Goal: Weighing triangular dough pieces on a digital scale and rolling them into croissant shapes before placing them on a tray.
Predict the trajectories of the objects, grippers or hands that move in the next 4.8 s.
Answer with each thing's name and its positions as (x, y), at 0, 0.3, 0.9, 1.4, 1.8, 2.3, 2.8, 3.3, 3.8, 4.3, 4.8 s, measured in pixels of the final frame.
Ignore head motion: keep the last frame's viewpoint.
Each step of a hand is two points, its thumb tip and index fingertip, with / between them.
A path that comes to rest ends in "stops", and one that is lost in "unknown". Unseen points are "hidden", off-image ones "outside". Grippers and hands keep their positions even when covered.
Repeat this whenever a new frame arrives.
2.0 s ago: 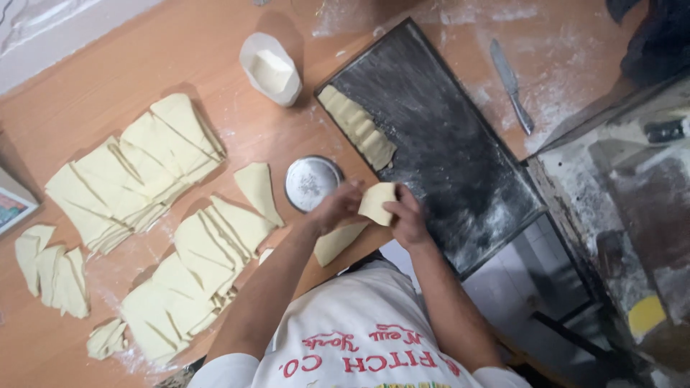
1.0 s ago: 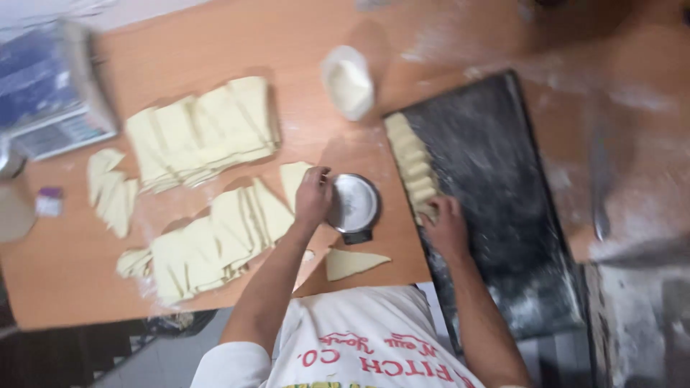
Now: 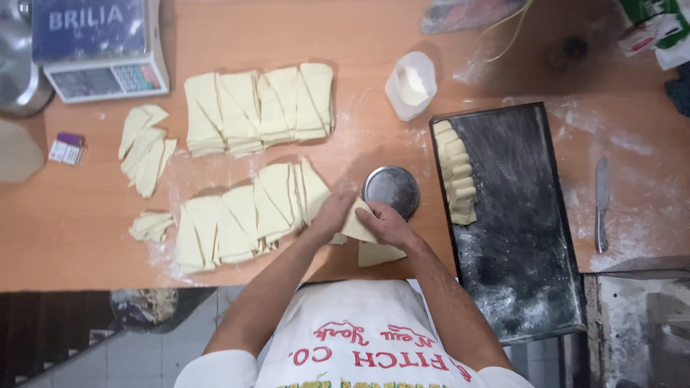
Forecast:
dough triangle: (359, 221) (354, 217) (390, 216) (370, 207) (380, 219) (381, 205) (376, 199) stops
small dough scrap: (339, 239) (339, 239) (339, 239) (339, 239) (339, 239) (339, 239) (329, 245) (340, 261) (333, 266) (336, 263) (310, 243)
left hand: (360, 194)/(356, 203) (339, 173)/(335, 185) (375, 186)/(365, 188) (344, 171)/(336, 177) (359, 180)/(350, 185) (365, 196)/(363, 186) (318, 242)/(325, 236) (342, 266)/(334, 257) (333, 264)/(326, 270) (343, 262)/(334, 266) (374, 229)/(374, 222)
right hand: (359, 210)/(359, 221) (391, 247)/(403, 260) (432, 229)/(439, 233) (423, 222)/(425, 222) (435, 233)/(440, 237) (407, 207)/(406, 208) (407, 222)/(412, 231) (340, 262)/(342, 245) (337, 273)/(338, 257) (340, 273)/(342, 255) (401, 213)/(409, 206)

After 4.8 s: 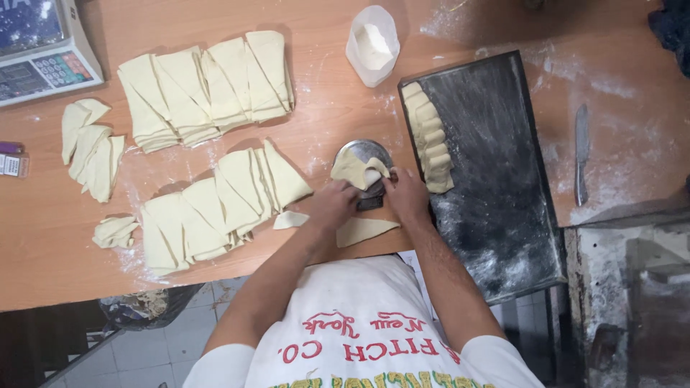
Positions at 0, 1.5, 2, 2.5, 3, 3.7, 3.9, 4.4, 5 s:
dough triangle: (357, 170) (354, 169) (354, 169) (367, 171) (366, 164) (319, 183) (345, 182) (446, 201) (465, 186)
small dough scrap: (289, 220) (303, 218) (307, 213) (303, 219) (299, 224) stops
left hand: (355, 200)/(355, 193) (303, 226)/(302, 225) (309, 216)/(312, 214) (347, 160)/(348, 153) (328, 158)/(330, 155) (286, 151)/(284, 155) (340, 170)/(340, 176) (433, 204)/(418, 177) (449, 184)/(444, 171)
right hand: (384, 181)/(392, 173) (343, 252)/(339, 247) (366, 230)/(366, 224) (391, 167)/(392, 160) (415, 161)/(419, 156) (393, 189)/(400, 186) (344, 183)/(351, 177) (447, 209)/(463, 194) (441, 204)/(450, 197)

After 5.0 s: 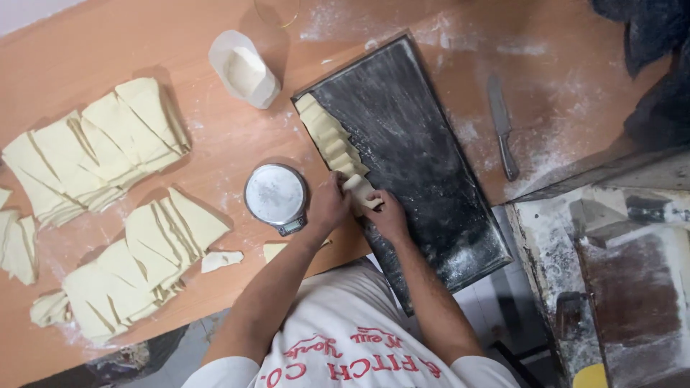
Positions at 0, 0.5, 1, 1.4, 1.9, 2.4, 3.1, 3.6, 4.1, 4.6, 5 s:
dough triangle: (361, 194) (351, 191) (314, 224) stops
dough triangle: (202, 222) (202, 222) (202, 222) (194, 214) (198, 211) (239, 185) (219, 273) (211, 263) (242, 225) (243, 217) (234, 216)
dough triangle: hidden hidden hidden hidden hidden (167, 236) (134, 261) stops
left hand: (349, 193)/(343, 180) (344, 192)/(340, 181) (194, 259)/(195, 252) (169, 293)/(171, 285) (191, 230)/(199, 225) (178, 238)/(153, 225) (208, 246)/(208, 254) (180, 217)/(190, 232) (231, 198)/(226, 195) (225, 206)/(223, 203) (205, 217)/(205, 205)
right hand: (358, 209)/(369, 200) (355, 194)/(360, 182) (224, 241)/(220, 232) (192, 234)/(199, 226) (200, 214)/(207, 209) (251, 169)/(248, 166) (204, 265)/(218, 275) (243, 281)/(255, 285) (283, 243)/(296, 256) (277, 214)/(296, 202) (285, 219)/(304, 212)

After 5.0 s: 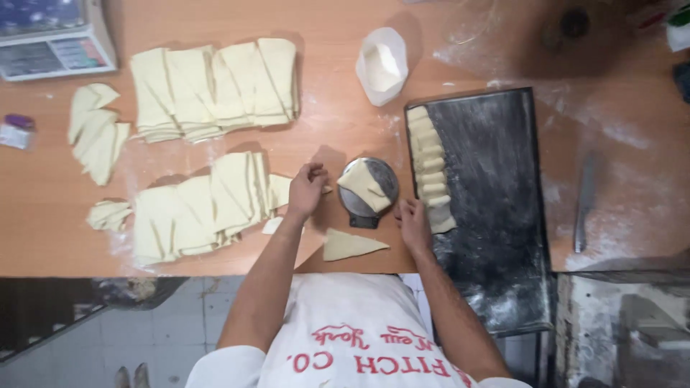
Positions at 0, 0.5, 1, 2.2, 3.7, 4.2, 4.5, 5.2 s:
small dough scrap: (272, 225) (289, 237) (288, 278) (281, 254) (306, 254) (313, 234) (319, 231) (294, 234)
left hand: (325, 179)/(322, 169) (285, 232)/(288, 230) (301, 267)/(292, 257) (290, 243)/(292, 231) (311, 248)/(306, 237) (321, 234)/(321, 220) (325, 229)/(323, 216) (306, 240)/(306, 228)
right hand: (399, 203)/(407, 203) (350, 235)/(352, 227) (309, 254)/(311, 246) (356, 196)/(363, 175) (318, 254)/(320, 241) (349, 215)/(348, 207) (331, 230)/(336, 219) (383, 193)/(381, 183)

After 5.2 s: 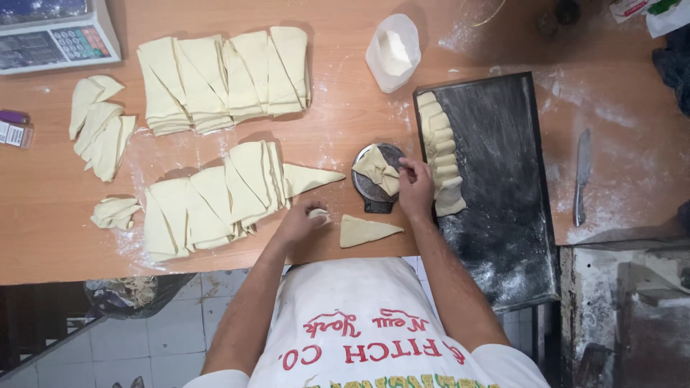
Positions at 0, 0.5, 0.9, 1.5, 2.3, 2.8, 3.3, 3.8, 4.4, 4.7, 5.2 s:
dough triangle: (376, 169) (376, 169) (376, 169) (380, 169) (378, 167) (376, 164) (385, 172) (389, 173) (398, 169) (398, 173) (400, 178)
small dough scrap: (318, 214) (308, 209) (306, 212) (302, 217) stops
left hand: (326, 223)/(325, 211) (309, 214)/(309, 208) (310, 216)/(308, 210) (369, 182)/(373, 168) (373, 172)/(372, 163) (371, 190)/(378, 172) (383, 195)/(388, 168) (380, 187)/(386, 171) (385, 183)/(391, 152) (375, 161)/(385, 147) (378, 166)/(379, 154)
right hand: (402, 172)/(400, 163) (414, 172)/(413, 162) (411, 167)/(413, 159) (395, 180)/(388, 159) (378, 181)/(382, 157) (374, 184)/(377, 176) (399, 189)/(401, 175) (398, 201)/(406, 198) (417, 198)/(417, 197) (423, 205)/(425, 201) (436, 209)/(438, 202)

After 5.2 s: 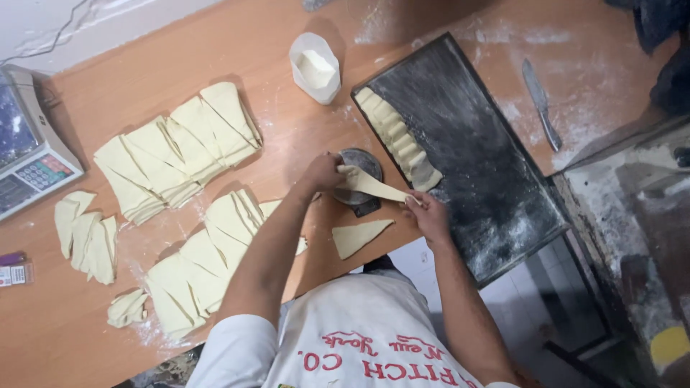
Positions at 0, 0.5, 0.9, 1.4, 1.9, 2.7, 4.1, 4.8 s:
dough triangle: (364, 183) (399, 177) (460, 186) (452, 174) (453, 162) (437, 180) stops
dough triangle: (270, 208) (270, 208) (270, 208) (270, 208) (270, 208) (291, 206) (346, 197) (372, 182)
left hand: (345, 179)/(343, 168) (399, 187)/(394, 174) (435, 179)/(433, 176) (439, 173)/(439, 158) (439, 159)/(437, 138) (250, 240)/(264, 231) (339, 160)/(340, 177) (338, 162)/(335, 169)
right hand: (408, 199)/(409, 192) (403, 185)/(400, 182) (459, 192)/(460, 181) (442, 189)/(450, 184) (437, 193)/(448, 176) (306, 205)/(304, 191) (356, 200)/(365, 209) (432, 181)/(432, 186)

